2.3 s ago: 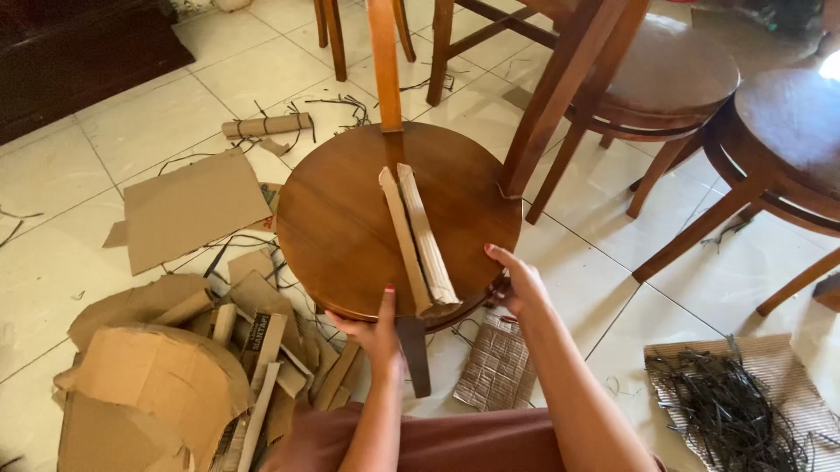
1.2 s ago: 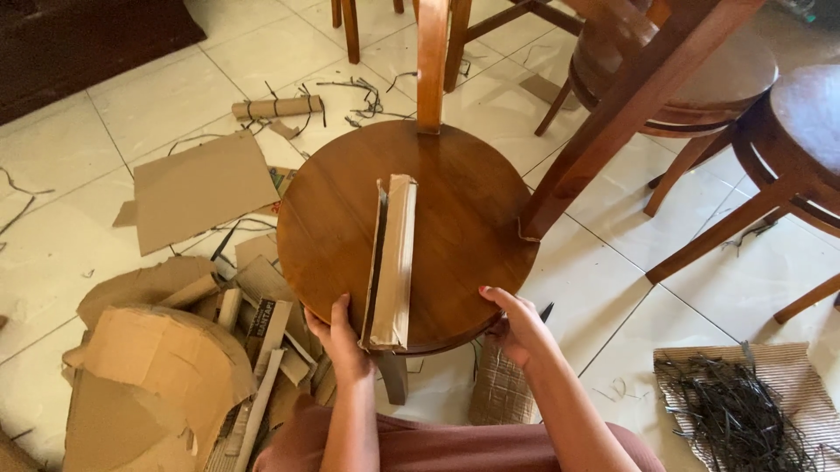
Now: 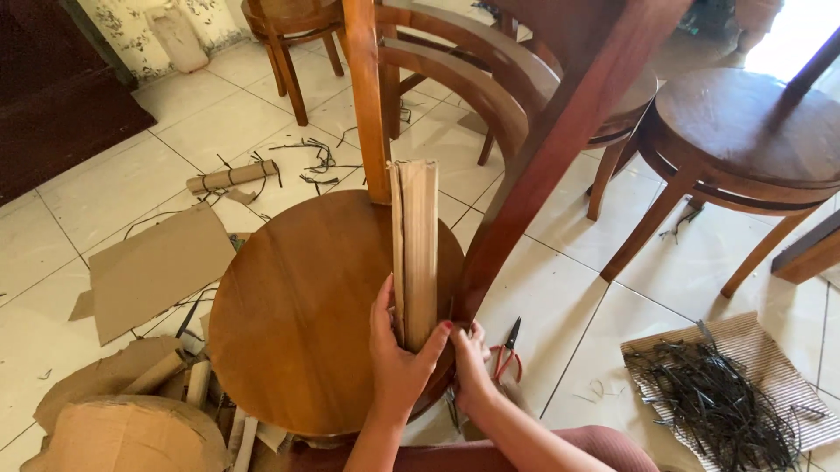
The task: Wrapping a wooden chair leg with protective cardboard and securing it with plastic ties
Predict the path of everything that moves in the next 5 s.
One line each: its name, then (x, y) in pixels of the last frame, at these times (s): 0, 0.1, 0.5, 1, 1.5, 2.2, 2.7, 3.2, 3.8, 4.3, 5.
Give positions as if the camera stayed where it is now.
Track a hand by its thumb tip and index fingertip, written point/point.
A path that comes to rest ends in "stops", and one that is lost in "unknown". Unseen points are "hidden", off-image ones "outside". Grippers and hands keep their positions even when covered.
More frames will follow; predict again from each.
folded cardboard sleeve: (415, 256) (420, 252) (441, 249) (436, 246) (452, 250) (473, 263) (495, 254) (487, 239) (485, 280) stops
corrugated cardboard sheet: (724, 393) (724, 393) (724, 393) (724, 393) (724, 393) (724, 393) (724, 393) (724, 393) (724, 393) (724, 393) (779, 408)
pile of black plastic ties: (711, 400) (711, 400) (711, 400) (711, 400) (711, 400) (711, 400) (711, 400) (711, 400) (711, 400) (711, 400) (759, 419)
left hand: (445, 326)/(393, 280) (443, 326)/(396, 278) (449, 319)/(417, 277) (439, 319)/(431, 290) (458, 334)/(451, 294) (452, 291)/(436, 248) (490, 302)/(467, 247) (476, 280)/(475, 257) (492, 330)/(422, 254) (492, 460)/(502, 442) outside
right hand: (452, 323)/(471, 320) (446, 323)/(471, 324) (468, 305)/(467, 288) (451, 274)/(458, 248) (439, 334)/(443, 322) (468, 299)/(519, 329) (504, 296)/(510, 283) (442, 286)/(493, 250) (521, 331)/(544, 260) outside/(553, 462) outside/(684, 471)

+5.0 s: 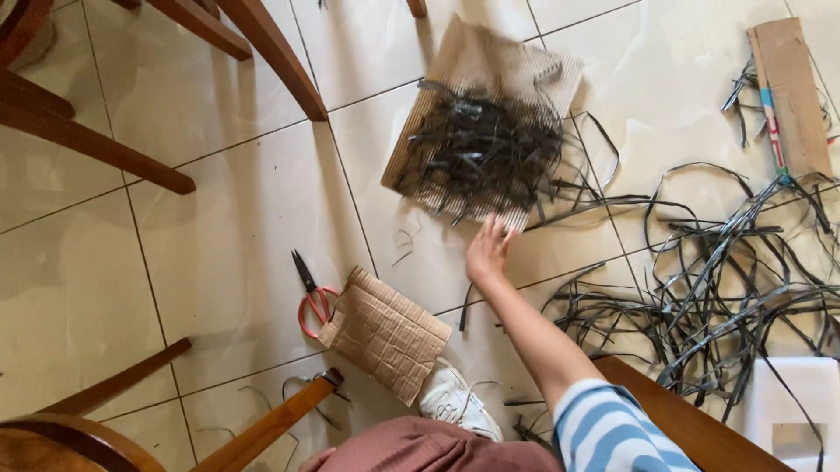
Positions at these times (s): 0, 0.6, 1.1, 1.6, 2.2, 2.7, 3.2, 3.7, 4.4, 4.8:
pile of black plastic ties: (486, 147) (403, 272) stops
wide black plastic tie: hidden hidden (415, 258) hidden outside outside outside outside outside outside
left hand: (329, 447)/(343, 429) (322, 471)/(348, 439) outside/(319, 449) outside outside outside outside outside outside unknown
right hand: (482, 238)/(487, 217) (446, 256)/(431, 243) (420, 273)/(407, 251) unknown

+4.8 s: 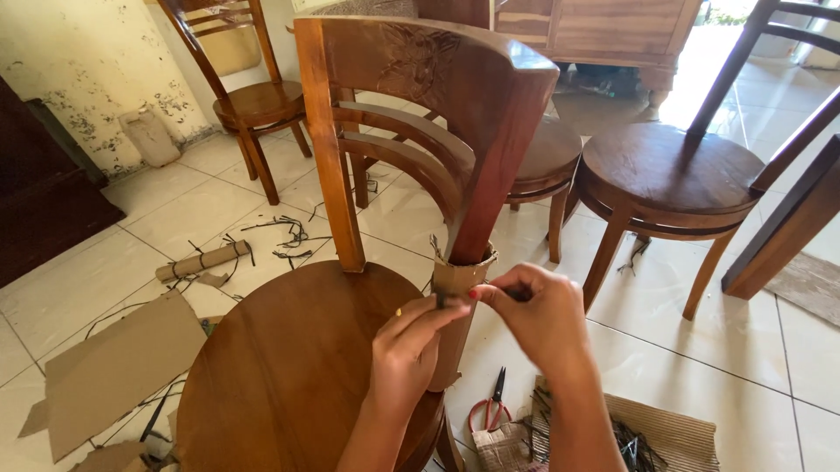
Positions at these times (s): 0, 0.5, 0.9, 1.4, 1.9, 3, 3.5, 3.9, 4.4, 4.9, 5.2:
wide black plastic tie: (457, 300) (439, 315) (436, 315) (445, 302) (450, 313) (456, 296) (454, 304) (455, 302) (440, 309) (449, 317) (452, 305)
left hand: (449, 321)/(462, 308) (451, 319)/(462, 308) (452, 311)/(447, 297) (447, 327)/(412, 286) (442, 342)/(446, 331) (383, 285)/(395, 289) (435, 322)/(428, 315) (444, 320)/(448, 311) (453, 320)/(446, 309) (452, 321)/(457, 314) (448, 315)/(449, 305)
right hand: (478, 294)/(490, 296) (484, 328)/(460, 308) (470, 320)/(466, 311) (474, 335)/(463, 323) (473, 338)/(464, 321) (502, 286)/(505, 297) (510, 311)/(512, 314) (516, 319)/(515, 323) (421, 373)/(429, 371) (459, 328)/(447, 300) (479, 319)/(472, 309)

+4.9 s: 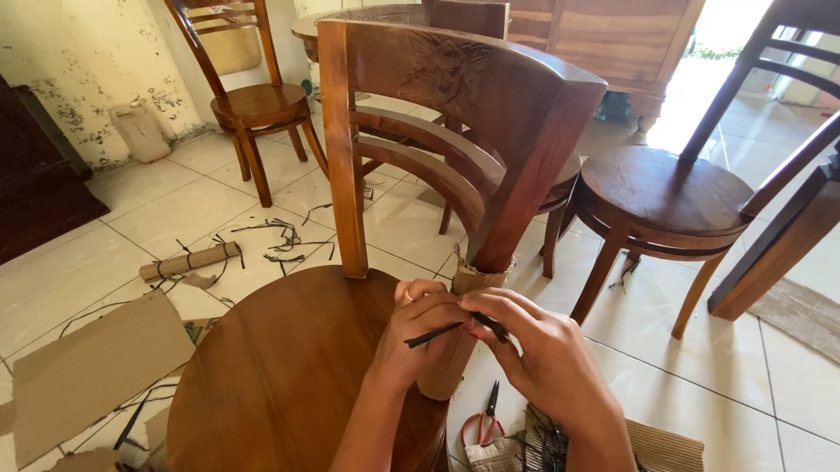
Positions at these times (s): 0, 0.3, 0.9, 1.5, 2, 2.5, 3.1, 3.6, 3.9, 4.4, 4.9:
wide black plastic tie: (462, 323) (465, 310) (461, 298) (462, 296) (458, 299) (461, 306) (475, 310) (475, 319) stops
thin black plastic tie: hidden hidden hidden hidden hidden hidden hidden hidden hidden outside (642, 443)
left hand: (462, 326)/(468, 320) (458, 321)/(461, 310) (464, 327)/(427, 260) (455, 308)/(430, 300) (458, 317)/(454, 309) (449, 322)/(447, 314) (448, 324)/(443, 320) (498, 409)/(490, 363) outside outside outside
right hand: (474, 334)/(464, 304) (493, 326)/(486, 316) (486, 319)/(478, 302) (481, 318)/(473, 304) (468, 321)/(464, 309) (490, 315)/(482, 305) (515, 293)/(511, 293) (611, 376)/(602, 354) outside outside (656, 456)/(649, 429)

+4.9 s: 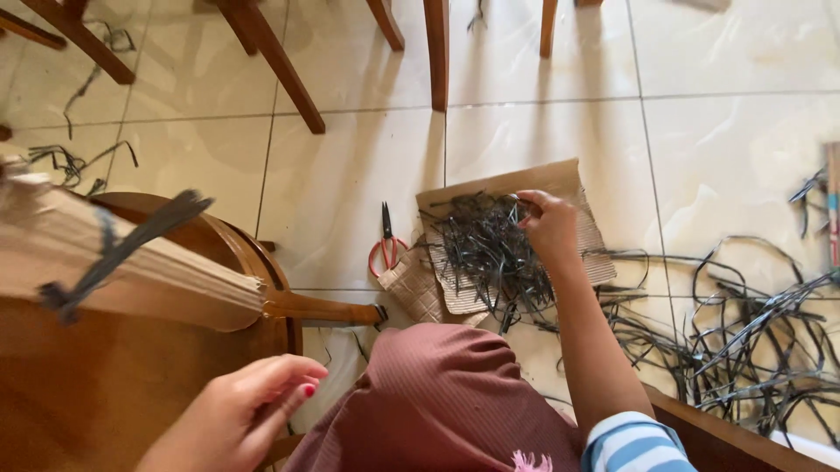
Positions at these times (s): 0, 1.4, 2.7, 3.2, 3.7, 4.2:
thin black plastic tie: (514, 210) (162, 313) (149, 308) (153, 307) (163, 313) (118, 308)
left hand: (301, 399)/(319, 383) (79, 370)/(119, 349) (132, 315)/(117, 324) (141, 321)/(129, 336) (148, 339)/(142, 355) (87, 327)/(69, 350)
right hand: (528, 215)/(518, 192) (216, 299)/(228, 303) (184, 327)/(183, 328) (183, 302)/(162, 284) (180, 281)/(179, 278) (171, 325)/(194, 310)

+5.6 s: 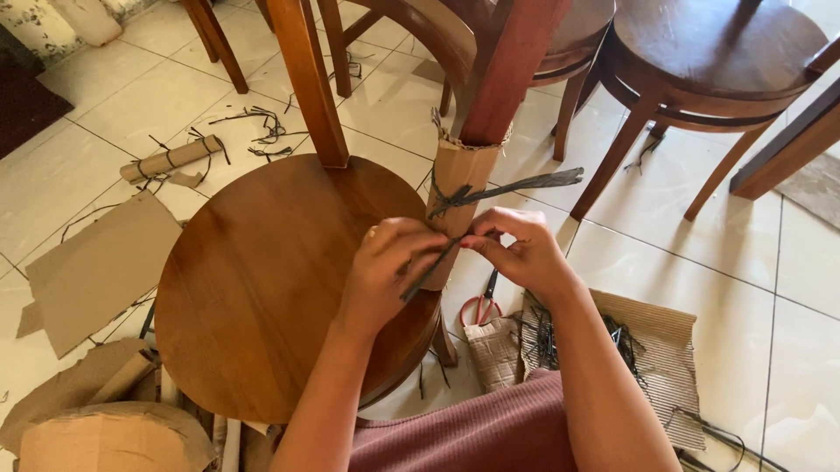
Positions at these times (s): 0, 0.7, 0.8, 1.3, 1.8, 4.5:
thin black plastic tie: (444, 256) (453, 251) (452, 254) (456, 246) (453, 251) (325, 266)
left hand: (436, 253)/(445, 238) (451, 246)/(453, 257) (453, 248)/(456, 256) (453, 254)/(446, 257) (434, 265)/(445, 238) unknown
right hand: (462, 239)/(475, 243) (460, 280)/(468, 282) (457, 274)/(463, 265) (476, 254)/(470, 260) (472, 253)/(470, 275) (595, 361)/(587, 350)

